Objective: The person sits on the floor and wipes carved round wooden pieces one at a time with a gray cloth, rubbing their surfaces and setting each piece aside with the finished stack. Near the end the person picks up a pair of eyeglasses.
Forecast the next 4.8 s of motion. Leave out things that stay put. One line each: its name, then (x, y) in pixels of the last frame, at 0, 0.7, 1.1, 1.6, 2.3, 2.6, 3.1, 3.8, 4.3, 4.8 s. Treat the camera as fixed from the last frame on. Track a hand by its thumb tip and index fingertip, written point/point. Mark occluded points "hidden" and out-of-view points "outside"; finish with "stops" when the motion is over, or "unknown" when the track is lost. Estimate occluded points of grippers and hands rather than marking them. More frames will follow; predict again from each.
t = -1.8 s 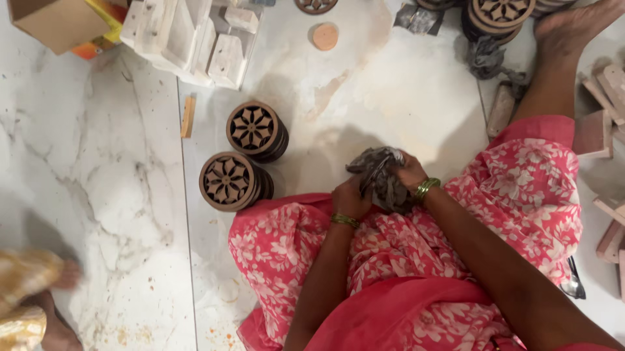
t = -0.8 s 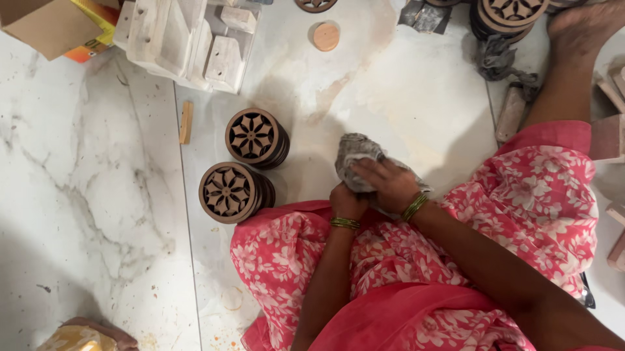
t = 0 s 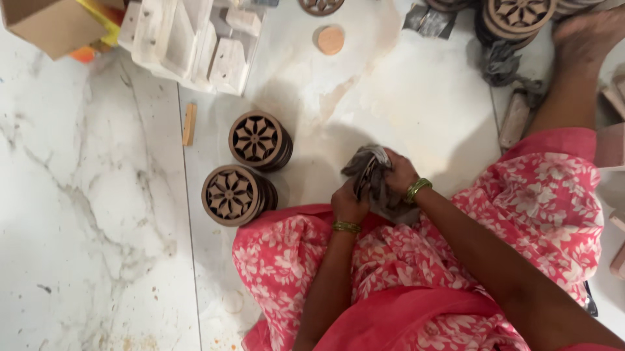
gray cloth: (373, 170) (374, 161) (371, 149) (400, 146) (340, 151) (342, 138) (330, 132) (377, 66) (381, 98) (333, 135)
carved round wooden piece: (364, 179) (366, 178) (357, 175) (355, 170) (349, 171) (347, 171) (330, 160) (322, 150) (327, 151) (326, 157)
left hand: (368, 184)/(362, 175) (369, 183)/(363, 173) (346, 167)/(345, 164) (343, 162)/(339, 154) (307, 157)/(336, 135) (316, 154)/(343, 133) (296, 149)/(322, 127) (274, 153)/(310, 103) (286, 153)/(316, 111) (294, 148)/(322, 130)
right hand: (384, 175)/(375, 150) (380, 163)/(382, 138) (380, 171)/(376, 148) (401, 169)/(393, 148) (348, 179)/(338, 164) (349, 162)/(342, 151) (338, 154)/(330, 143) (385, 69)/(379, 53) (379, 100)/(374, 81) (331, 141)/(327, 120)

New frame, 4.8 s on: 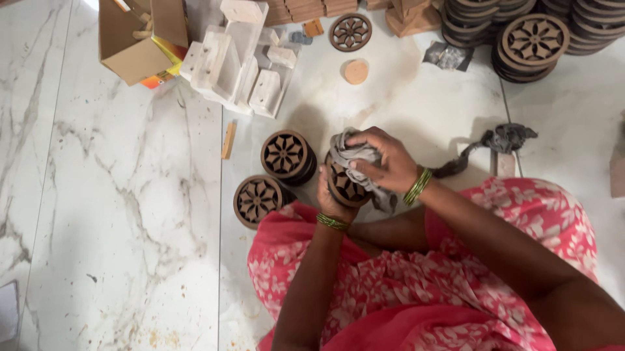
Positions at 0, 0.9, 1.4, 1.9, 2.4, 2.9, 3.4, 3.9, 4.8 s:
gray cloth: (355, 156) (348, 170) (346, 172) (349, 176) (390, 142) (355, 160) (363, 163) (354, 180) (359, 173)
carved round wooden piece: (349, 178) (339, 167) (337, 167) (339, 167) (360, 164) (354, 190) (355, 183) (346, 174) (351, 183)
left hand: (320, 168)/(347, 152) (325, 165)/(343, 145) (323, 164)/(347, 146) (326, 160)/(353, 142) (327, 157)/(329, 141) (332, 173)/(358, 160) (336, 167)/(352, 148) (328, 162)/(342, 141) (336, 163)/(350, 144)
right hand: (354, 162)/(351, 143) (363, 190)/(356, 177) (355, 192)/(353, 183) (359, 194)/(357, 185) (385, 149)/(393, 136) (359, 176)/(359, 162) (364, 173)/(364, 159) (362, 186)/(359, 176) (362, 185)/(358, 166)

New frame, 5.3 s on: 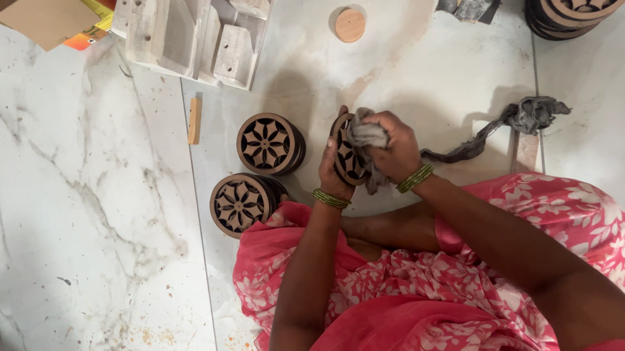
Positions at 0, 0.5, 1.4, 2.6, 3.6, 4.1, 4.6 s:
gray cloth: (368, 137) (372, 132) (351, 154) (371, 142) (385, 157) (375, 147) (382, 120)
carved round wooden piece: (349, 149) (347, 147) (331, 146) (243, 190) (237, 202) stops
carved round wooden piece: (265, 143) (265, 143) (265, 143) (265, 143) (269, 137) (261, 136) (353, 158)
left hand: (332, 137)/(346, 109) (325, 138)/(338, 108) (310, 132)/(323, 101) (266, 165)/(219, 145) (304, 146)/(256, 106) (299, 121)/(242, 88) (355, 146)/(353, 132)
right hand: (363, 142)/(360, 125) (370, 138)/(367, 124) (364, 176)/(354, 174) (381, 159)/(361, 149) (378, 185)/(361, 174) (383, 160)/(372, 144) (382, 121)/(377, 97)

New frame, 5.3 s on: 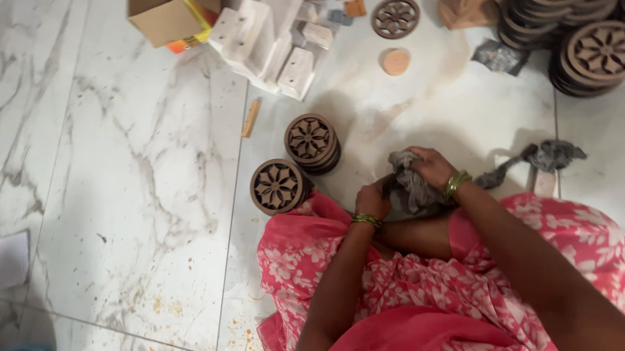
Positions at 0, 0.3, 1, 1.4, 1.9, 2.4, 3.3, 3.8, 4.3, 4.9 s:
gray cloth: (410, 177) (398, 172) (407, 160) (401, 164) (405, 162) (402, 161) (397, 163) (404, 146) (397, 149) (417, 160)
carved round wooden piece: (387, 184) (386, 185) (384, 186) (384, 186) (385, 187) (387, 185) (385, 183) (384, 168) (389, 174) (401, 179)
left hand: (387, 190)/(392, 175) (382, 191)/(379, 187) (387, 193)/(383, 187) (386, 196)/(380, 194) (389, 195)/(385, 182) (387, 198)/(385, 185) (386, 196)/(383, 182) (380, 174)/(381, 171) (366, 161)/(379, 138) (383, 160)/(395, 142)
right hand: (405, 170)/(394, 162) (404, 178)/(388, 167) (401, 170)/(389, 156) (397, 184)/(383, 172) (398, 171)/(389, 164) (401, 166)/(392, 152) (396, 166)/(388, 152) (414, 154)/(416, 133) (386, 169)/(387, 153) (420, 166)/(433, 137)

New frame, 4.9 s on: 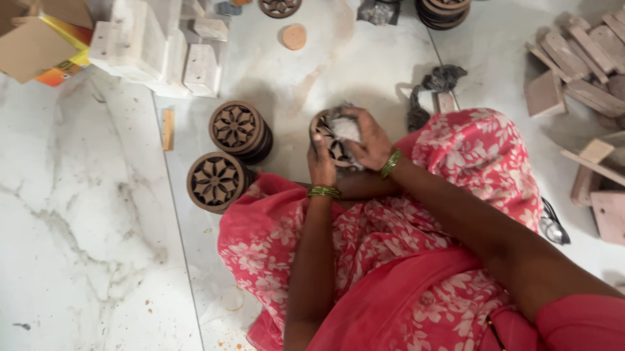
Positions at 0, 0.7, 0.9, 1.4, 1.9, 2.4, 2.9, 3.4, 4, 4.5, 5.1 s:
gray cloth: (344, 127) (326, 159) (324, 151) (328, 149) (332, 149) (328, 152) (333, 148) (344, 137) (327, 155) (328, 155) (319, 173)
carved round wooden piece: (333, 137) (313, 155) (323, 160) (325, 161) (326, 160) (318, 160) (308, 157) (320, 157) (314, 172) (318, 172) (308, 172)
left hand: (314, 135)/(320, 118) (293, 155)/(308, 142) (304, 152)/(316, 148) (309, 161)/(314, 149) (311, 161)/(314, 148) (303, 162)/(309, 153) (289, 166)/(290, 158) (303, 158)/(292, 159) (291, 165)/(304, 143) (297, 164)/(309, 144) (289, 167)/(295, 146)
right hand: (348, 131)/(350, 101) (326, 178)/(315, 144) (332, 161)/(322, 135) (331, 158)/(328, 135) (335, 155)/(333, 133) (334, 159)/(329, 137) (332, 153)/(332, 131) (334, 152)/(335, 127) (323, 166)/(320, 144) (325, 165)/(321, 141) (323, 171)/(316, 152)

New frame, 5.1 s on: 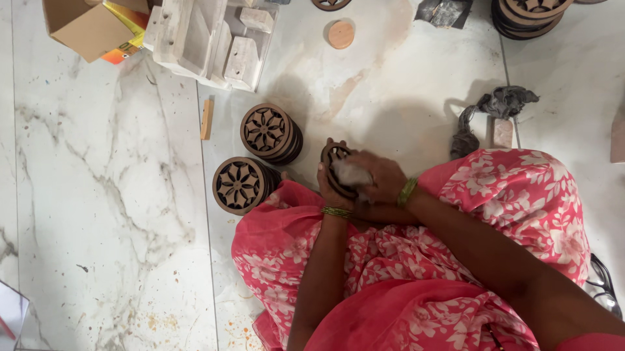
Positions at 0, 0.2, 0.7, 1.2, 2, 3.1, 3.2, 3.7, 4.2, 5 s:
gray cloth: (351, 174) (366, 151) (357, 179) (358, 170) (363, 121) (348, 164) (348, 168) (352, 160) (367, 142) (376, 144)
carved round wooden piece: (340, 170) (344, 169) (329, 167) (352, 170) (341, 164) (352, 182) (349, 184) (348, 183) (355, 175) (358, 173)
left hand: (321, 163)/(332, 140) (322, 164)/(332, 138) (305, 166)/(311, 142) (334, 164)/(345, 140) (330, 169)/(330, 154) (359, 179)/(348, 182) (356, 181)/(346, 184) (359, 183)/(349, 179) (360, 186)/(351, 175) (366, 181)/(358, 172)
right hand: (355, 172)/(351, 152) (360, 166)/(361, 145) (355, 185)/(349, 168) (363, 168)/(355, 148) (355, 115)/(362, 100) (363, 171)/(340, 155) (359, 178)/(335, 160) (364, 168)/(350, 149) (369, 153)/(362, 133) (371, 150)/(369, 134)

